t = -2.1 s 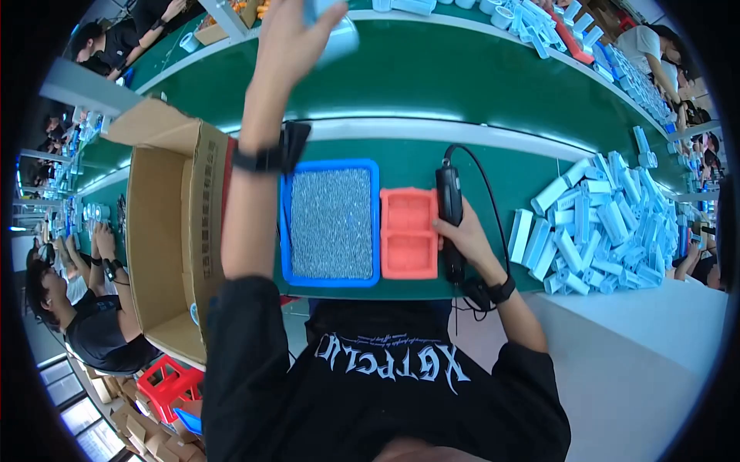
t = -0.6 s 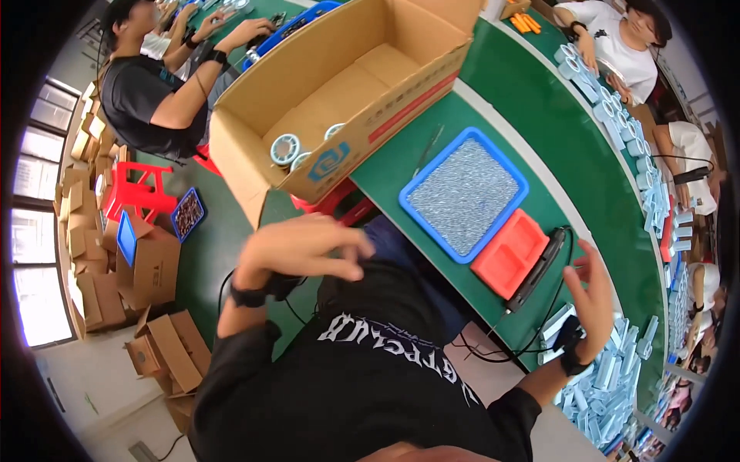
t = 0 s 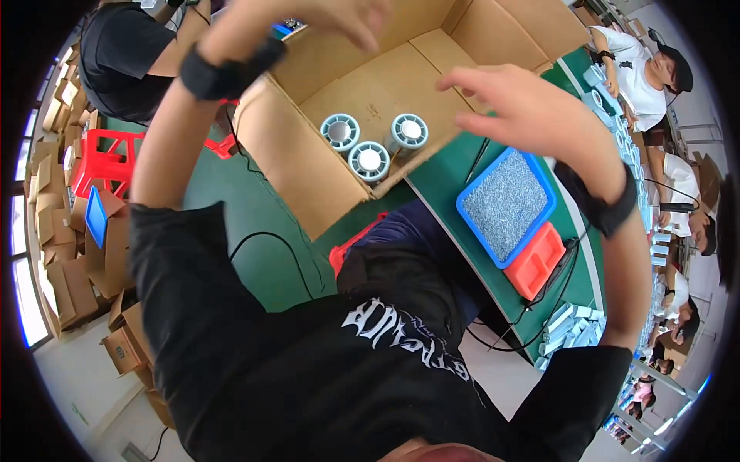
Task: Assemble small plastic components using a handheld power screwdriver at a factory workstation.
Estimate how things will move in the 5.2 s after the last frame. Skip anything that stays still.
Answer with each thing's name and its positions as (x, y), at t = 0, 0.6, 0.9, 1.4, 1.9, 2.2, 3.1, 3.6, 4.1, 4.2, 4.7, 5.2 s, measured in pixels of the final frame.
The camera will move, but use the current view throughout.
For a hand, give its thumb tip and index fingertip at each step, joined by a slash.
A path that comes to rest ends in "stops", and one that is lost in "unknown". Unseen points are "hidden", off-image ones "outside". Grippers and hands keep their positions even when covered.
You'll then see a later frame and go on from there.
light blue fan head with wires: (408, 132) (403, 123) (436, 105) (559, 57) (638, 302) (594, 280) (547, 243) (541, 243) (540, 245) (542, 243) (549, 247) (549, 246)
light blue fan head with wires: (339, 132) (330, 136) (332, 126) (343, 80) outside (530, 302) (526, 268) (530, 268) stops
light blue plastic handle shell: (561, 313) (561, 313) (561, 313) (561, 313) (561, 313) (561, 313) (561, 313) (561, 313) (561, 313) (561, 313) (555, 312) (593, 307)
left hand: (352, 52)/(358, 29) (328, 155)/(331, 116) (317, 137)/(324, 125) (331, 77)/(351, 62) (564, 460)/(627, 354) (500, 317)/(532, 294) (504, 277)/(530, 257) (507, 273)/(532, 258) (508, 269)/(537, 259) (508, 264)/(538, 256) (537, 244)/(553, 240) (541, 247)/(546, 249)
right hand: (462, 124)/(441, 86) (414, 133)/(404, 101) (406, 142)/(391, 121) (546, 99)/(532, 34) (643, 309)/(652, 273) (604, 286)/(596, 258) (542, 262)/(553, 243) (535, 261)/(552, 239) (534, 261)/(551, 239) (536, 261)/(553, 240) (542, 321)/(554, 312) (570, 306)/(588, 295)

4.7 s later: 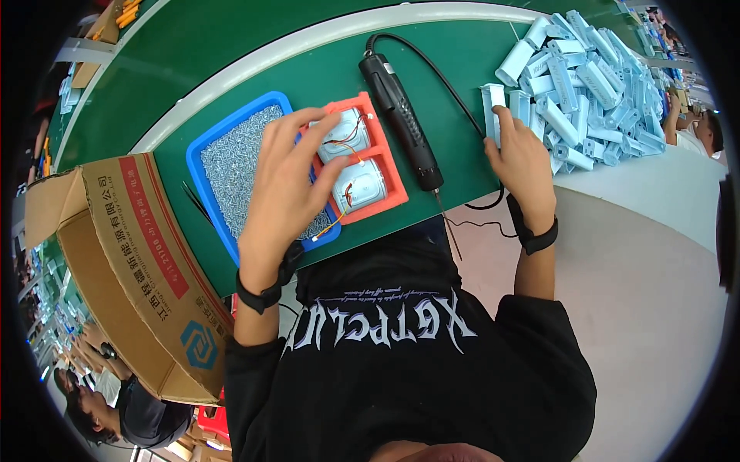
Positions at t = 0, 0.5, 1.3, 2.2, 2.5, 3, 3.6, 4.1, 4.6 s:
light blue fan head with wires: (343, 134) (345, 130) (342, 125) (334, 136) (336, 138) (336, 138) (329, 130) (335, 137) (337, 135)
light blue plastic handle shell: (494, 110) (514, 77) (427, 120) (349, 129) (352, 136) (331, 148) (305, 164) (345, 137) (343, 142)
left hand: (332, 155)/(335, 122) (340, 148)/(349, 136) (356, 142)/(361, 128) (349, 153)/(340, 124) (345, 159)/(330, 118) (340, 152)/(331, 120) (334, 151)/(329, 125) (339, 152)/(331, 116) (338, 223)/(346, 186)
right hand: (493, 137)/(493, 111) (482, 117)/(486, 71) (439, 147)/(446, 74) (366, 153)/(367, 99) (363, 150)/(346, 121) (364, 143)/(345, 121) (358, 140)/(337, 126) (370, 141)/(355, 109) (507, 141)/(513, 126)

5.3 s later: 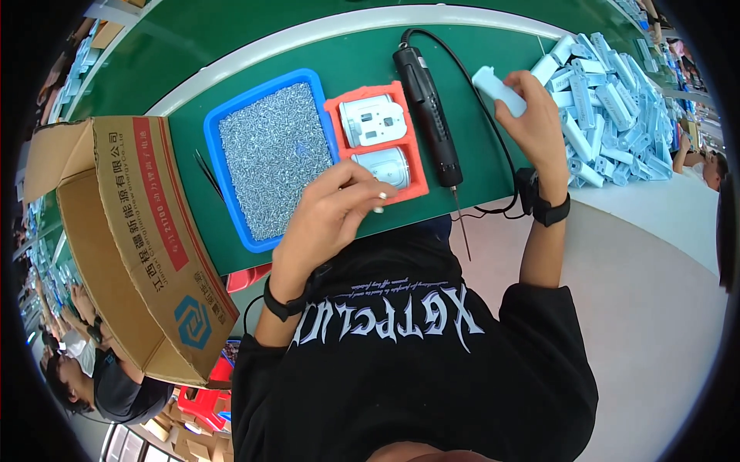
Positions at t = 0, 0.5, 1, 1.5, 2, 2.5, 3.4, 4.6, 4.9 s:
light blue fan head with wires: (384, 169) (381, 164) (386, 167) (382, 159) (377, 177) (379, 170) (373, 170) (374, 180) (373, 177)
light blue plastic handle shell: (498, 92) (504, 83) (528, 77) (440, 188) (401, 194) (421, 190) (418, 184) (381, 198) (381, 197)
left hand: (376, 207)/(390, 191) (394, 192)/(397, 182) (400, 180)/(405, 166) (402, 189)/(403, 171) (386, 191)/(378, 154) (378, 178)/(382, 158) (382, 191)/(374, 158) (386, 201)/(374, 161) (389, 198)/(375, 155)
right hand: (504, 98)/(511, 88) (499, 63)/(521, 48) (503, 100)/(520, 83) (426, 203)/(424, 147) (408, 197)/(389, 166) (404, 198)/(399, 163) (403, 192)/(401, 161) (409, 196)/(390, 166) (408, 198)/(389, 164)

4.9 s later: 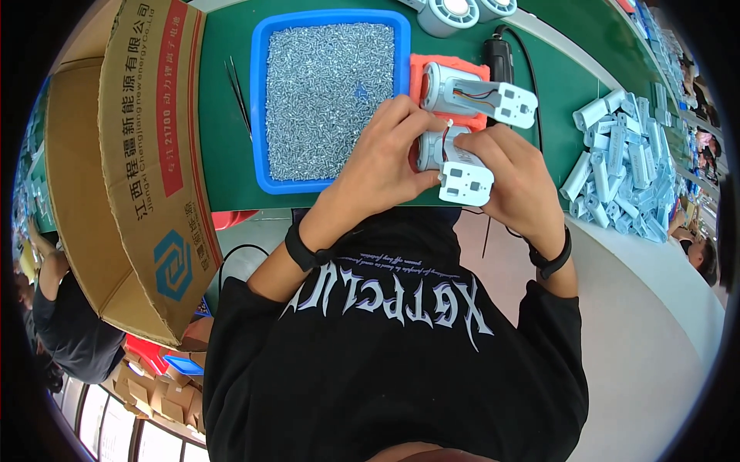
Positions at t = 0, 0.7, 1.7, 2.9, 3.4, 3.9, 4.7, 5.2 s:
black electric screwdriver: (498, 66) (498, 66) (673, 195) hidden hidden (676, 282) (666, 244) (662, 267)
light blue fan head with wires: (438, 150) (446, 149) (446, 149) (455, 145) (448, 146) (458, 144) (442, 148) (442, 148)
light blue plastic handle shell: (464, 176) (493, 174) (493, 174) (498, 177) (500, 180) (505, 173) (498, 177) (498, 177)
left hand: (433, 176)/(440, 129) (374, 151)/(371, 115) (371, 139)/(370, 127) (468, 180)/(474, 167) (465, 174)/(470, 158) (465, 164)/(469, 151) (462, 159)/(463, 147) (463, 161)/(469, 155)
right hand: (458, 182)/(458, 144) (508, 131)/(523, 104) (700, 237)/(706, 175) unknown

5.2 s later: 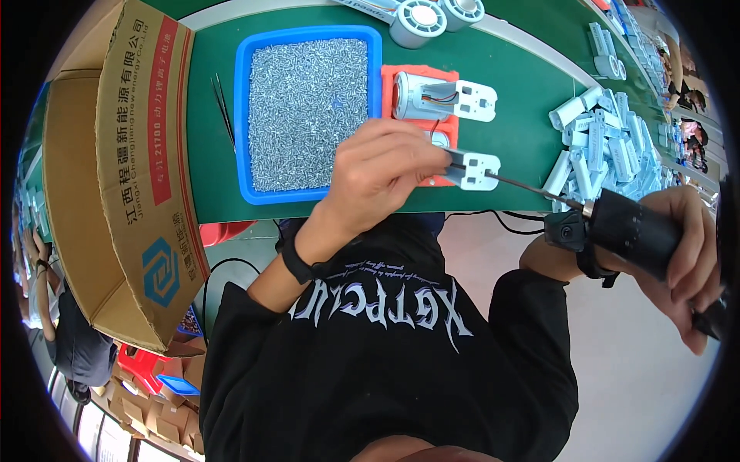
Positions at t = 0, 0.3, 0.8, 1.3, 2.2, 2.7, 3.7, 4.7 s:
black electric screwdriver: (647, 243) (607, 254) (601, 249) (602, 238) (603, 236) (650, 245) (645, 218) (644, 209)
left hand: (437, 162)/(441, 155) (377, 151)/(381, 136) (337, 157)/(335, 153) (343, 135)/(336, 137) (414, 174)/(425, 136) (373, 158)/(372, 133) (337, 126)/(335, 116) (393, 153)/(402, 139)
right hand: (695, 343)/(699, 309) (666, 387)/(689, 344) (633, 401)/(642, 335) (650, 377)/(653, 314) (659, 360)/(654, 310) unknown

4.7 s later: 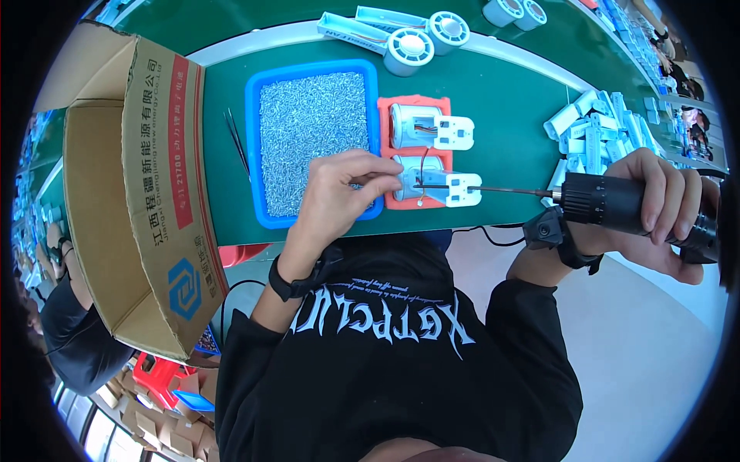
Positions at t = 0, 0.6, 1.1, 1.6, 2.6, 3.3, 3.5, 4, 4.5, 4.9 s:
black electric screwdriver: (630, 208) (615, 213) (618, 235) (622, 241) (617, 251) (563, 255) (562, 247) (554, 219) (616, 221) (617, 222)
light blue plastic handle shell: (451, 188) (448, 190) (445, 191) (445, 192) (437, 196) (450, 191) (450, 191) (456, 187) stops
left hand: (390, 180)/(397, 166) (405, 188)/(409, 178) (403, 188)/(408, 181) (406, 192)/(411, 182) (403, 194)/(413, 186) (324, 180)/(333, 171) (329, 173)/(339, 163) (400, 179)/(410, 168) (406, 182)/(412, 172) (410, 190)/(416, 181)
right hand: (695, 289)/(716, 207) (675, 313)/(710, 220) (657, 350)/(721, 248) unknown

